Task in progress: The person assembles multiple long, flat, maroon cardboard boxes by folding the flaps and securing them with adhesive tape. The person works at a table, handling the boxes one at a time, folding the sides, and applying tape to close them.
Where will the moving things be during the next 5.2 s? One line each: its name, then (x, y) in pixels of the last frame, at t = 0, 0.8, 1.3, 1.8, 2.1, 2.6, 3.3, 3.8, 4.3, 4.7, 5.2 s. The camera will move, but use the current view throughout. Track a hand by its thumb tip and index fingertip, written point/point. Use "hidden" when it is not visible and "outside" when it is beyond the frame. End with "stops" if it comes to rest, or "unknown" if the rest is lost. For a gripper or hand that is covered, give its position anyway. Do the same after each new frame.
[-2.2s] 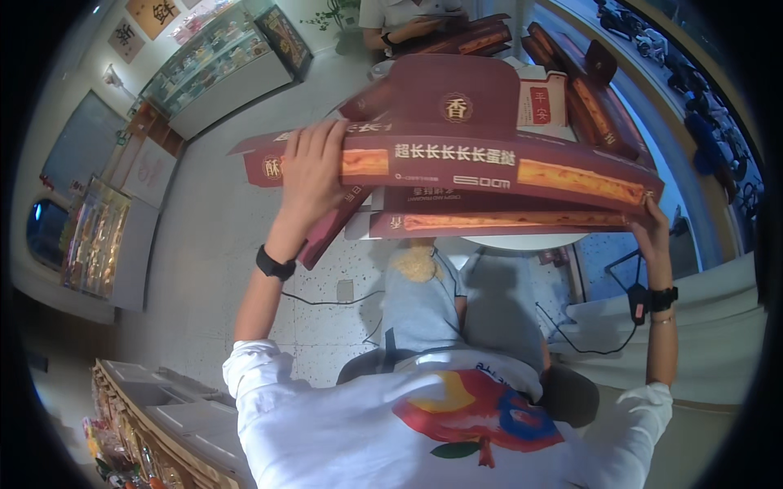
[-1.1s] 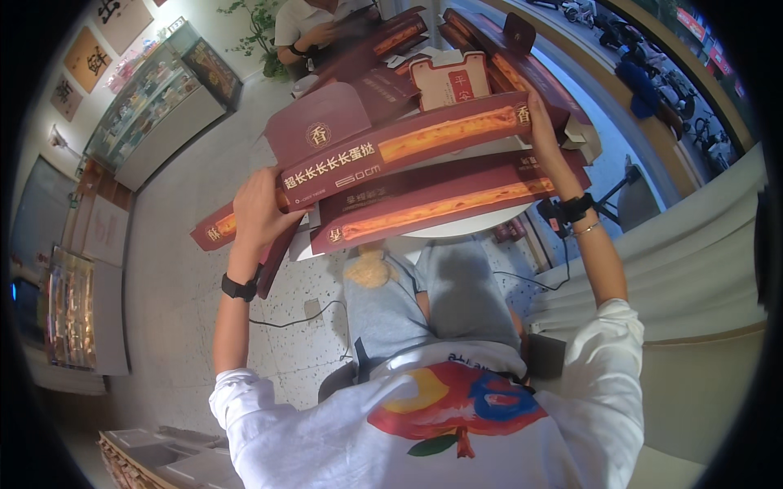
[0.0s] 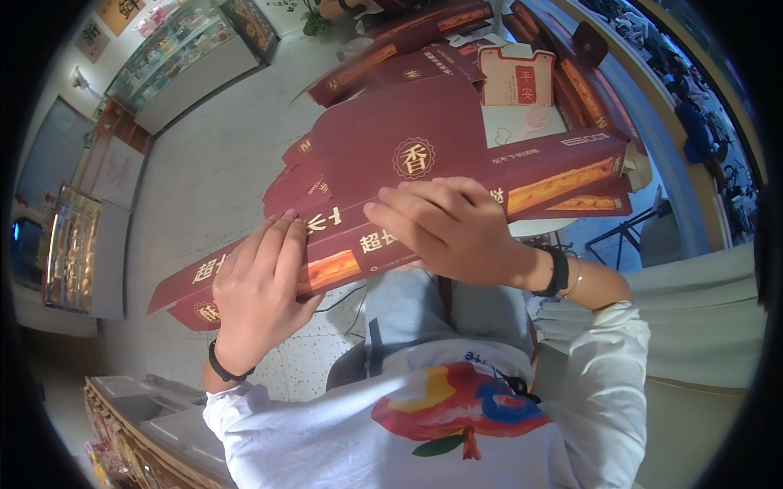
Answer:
long maroon box with handle tab: (410, 226) (451, 223) (462, 227) (402, 140) (466, 143) (613, 37) (599, 64) (609, 71) (631, 90) (635, 87) (644, 92)
long maroon box with handle tab: (573, 76) (573, 76) (573, 76) (573, 76) (573, 76) (573, 76) (573, 76) (573, 76) (586, 97) (593, 95) (587, 98)
left hand: (305, 283)/(301, 223) (335, 285)/(339, 221) (331, 289)/(335, 228) (285, 172)/(278, 131) (284, 136)/(242, 90) (434, 187)/(431, 140) (446, 225)/(440, 181) (482, 204)/(495, 158) (603, 114)/(578, 88) (596, 119)/(573, 99) (582, 124)/(566, 102)
right hand: (399, 252)/(372, 208) (402, 254)/(378, 233) (429, 264)/(396, 234) (584, 152)/(579, 113) (630, 221)/(627, 193) (654, 113)/(667, 108) (627, 124)/(641, 111) (625, 135)/(636, 121) (626, 139)/(635, 130) (642, 145)/(634, 136) (647, 156)/(639, 144)

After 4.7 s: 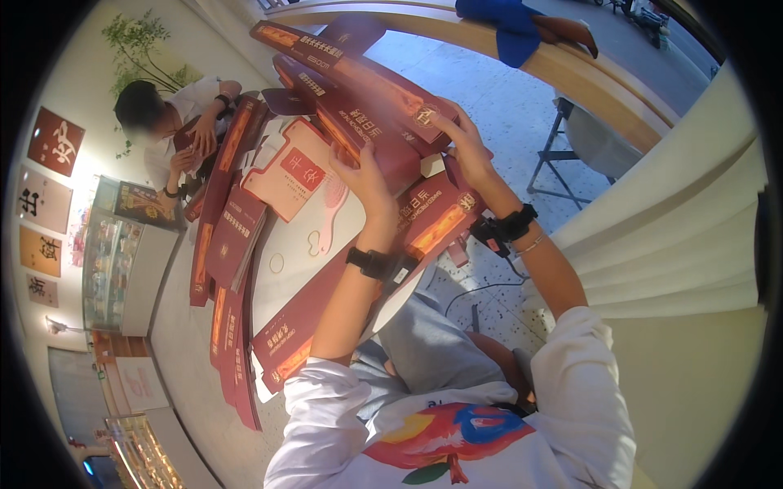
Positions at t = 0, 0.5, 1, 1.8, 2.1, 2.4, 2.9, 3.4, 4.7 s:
long maroon box with handle tab: (355, 73) (372, 62) (352, 78) (370, 106) (372, 107) (378, 120) (392, 124) stops
long maroon box with handle tab: (349, 116) (341, 132) (339, 130) (336, 134) (338, 139) (345, 145) stops
long maroon folding carton: (391, 251) (391, 251) (391, 251) (391, 251) (391, 251) (391, 251) (391, 251) (389, 263) (411, 339)
left hand: (367, 143)/(338, 140) (349, 173)/(328, 159) (353, 178)/(331, 161) (351, 181)/(332, 164) (353, 187)/(337, 168) (362, 183)/(344, 173) (338, 190)/(321, 181) (348, 334)/(309, 279) (367, 410)/(335, 367)
right hand: (435, 114)/(430, 103) (456, 114)/(442, 106) (414, 135)/(421, 105) (411, 129)/(411, 116) (418, 142)/(411, 119) (430, 150)/(416, 131) (421, 104)/(417, 104) (489, 160)/(496, 140) (495, 137)/(487, 131)

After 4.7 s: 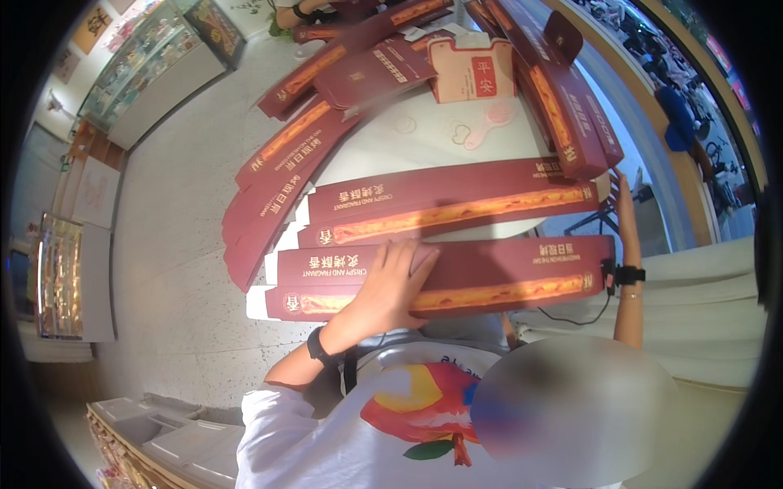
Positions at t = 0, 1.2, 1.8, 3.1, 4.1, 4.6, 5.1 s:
long maroon folding carton: (447, 279) (448, 230) (458, 224) (429, 198) (432, 198) (423, 242) (422, 237)
left hand: (422, 318)/(436, 252) (304, 336)/(268, 255) (385, 320)/(356, 211) (371, 290)/(364, 250) (354, 287)/(345, 275) (341, 302)/(328, 300) (317, 303)/(311, 282)
right hand: (625, 174)/(613, 166) (380, 319)/(413, 197) (379, 295)/(399, 204) (438, 198)/(449, 185) (392, 249)/(399, 238) (455, 251)/(471, 213) (463, 239)/(477, 208)

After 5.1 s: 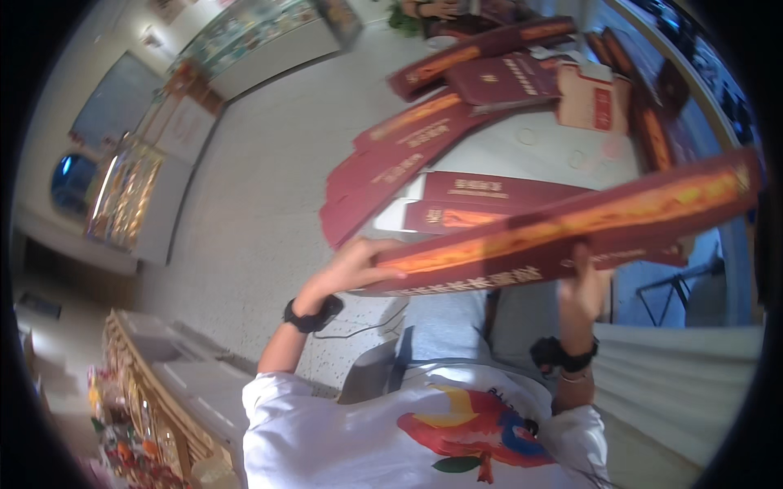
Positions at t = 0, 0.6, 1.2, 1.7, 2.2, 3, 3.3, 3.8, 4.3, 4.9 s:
long maroon folding carton: (532, 242) (557, 239) (540, 272) (582, 304) (624, 317) (608, 310) (606, 250) (580, 244) (564, 248) (538, 230)
left hand: (410, 279)/(408, 258) (419, 266)/(411, 262) (480, 295)/(469, 283) (456, 308)/(453, 302) (469, 308)/(465, 308) (457, 291)/(458, 288) (432, 288)/(432, 277) (441, 297)/(441, 284) (438, 288)/(436, 273) (537, 290)/(522, 177)
right hand: (567, 256)/(585, 230) (585, 252)/(600, 229) (563, 290)/(580, 266) (667, 312)/(682, 283) (566, 361)/(598, 302) (573, 314)/(592, 295) (608, 277)/(626, 263) (592, 250)/(604, 225) (630, 241)/(646, 221) (523, 265)/(585, 225)

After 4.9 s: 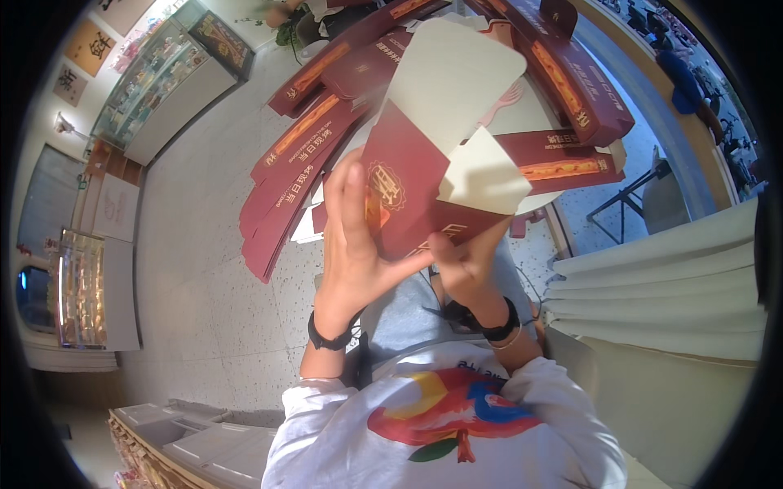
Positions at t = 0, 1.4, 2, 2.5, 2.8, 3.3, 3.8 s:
long maroon folding carton: (416, 202) (422, 214) (418, 224) (422, 235) (421, 232) (420, 234) (420, 227)
left hand: (446, 259)/(358, 162) (443, 266)/(381, 159) (441, 249)/(412, 186) (439, 252)/(421, 199) (441, 252)/(423, 199) (437, 261)/(427, 202) (437, 261)/(423, 194)
right hand: (416, 241)/(472, 178) (532, 194)/(478, 126) (439, 275)/(422, 230) (430, 280)/(421, 236) (433, 273)/(419, 233) (439, 260)/(426, 237) (446, 253)/(430, 225)

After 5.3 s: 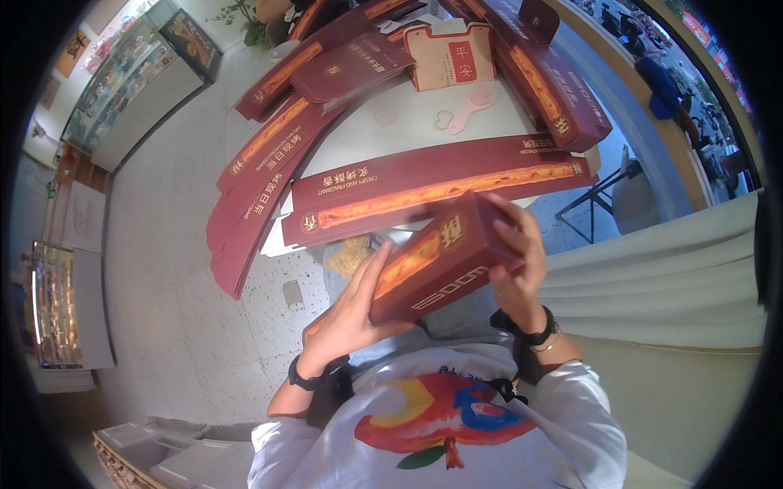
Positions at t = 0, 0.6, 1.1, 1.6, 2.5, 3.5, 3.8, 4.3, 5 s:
long maroon folding carton: (438, 263) (549, 271) (599, 230) (277, 230) (277, 227) (305, 235) (312, 237) (294, 225) (302, 234)
white roll of adhesive tape: hidden (290, 51) (290, 51) (290, 51) (290, 53) (260, 61) (260, 61) (285, 60) (269, 43)
left hand: (409, 331)/(385, 241) (566, 337)/(679, 267) unknown
right hand: (491, 267)/(498, 218) (661, 331)/(727, 331) unknown

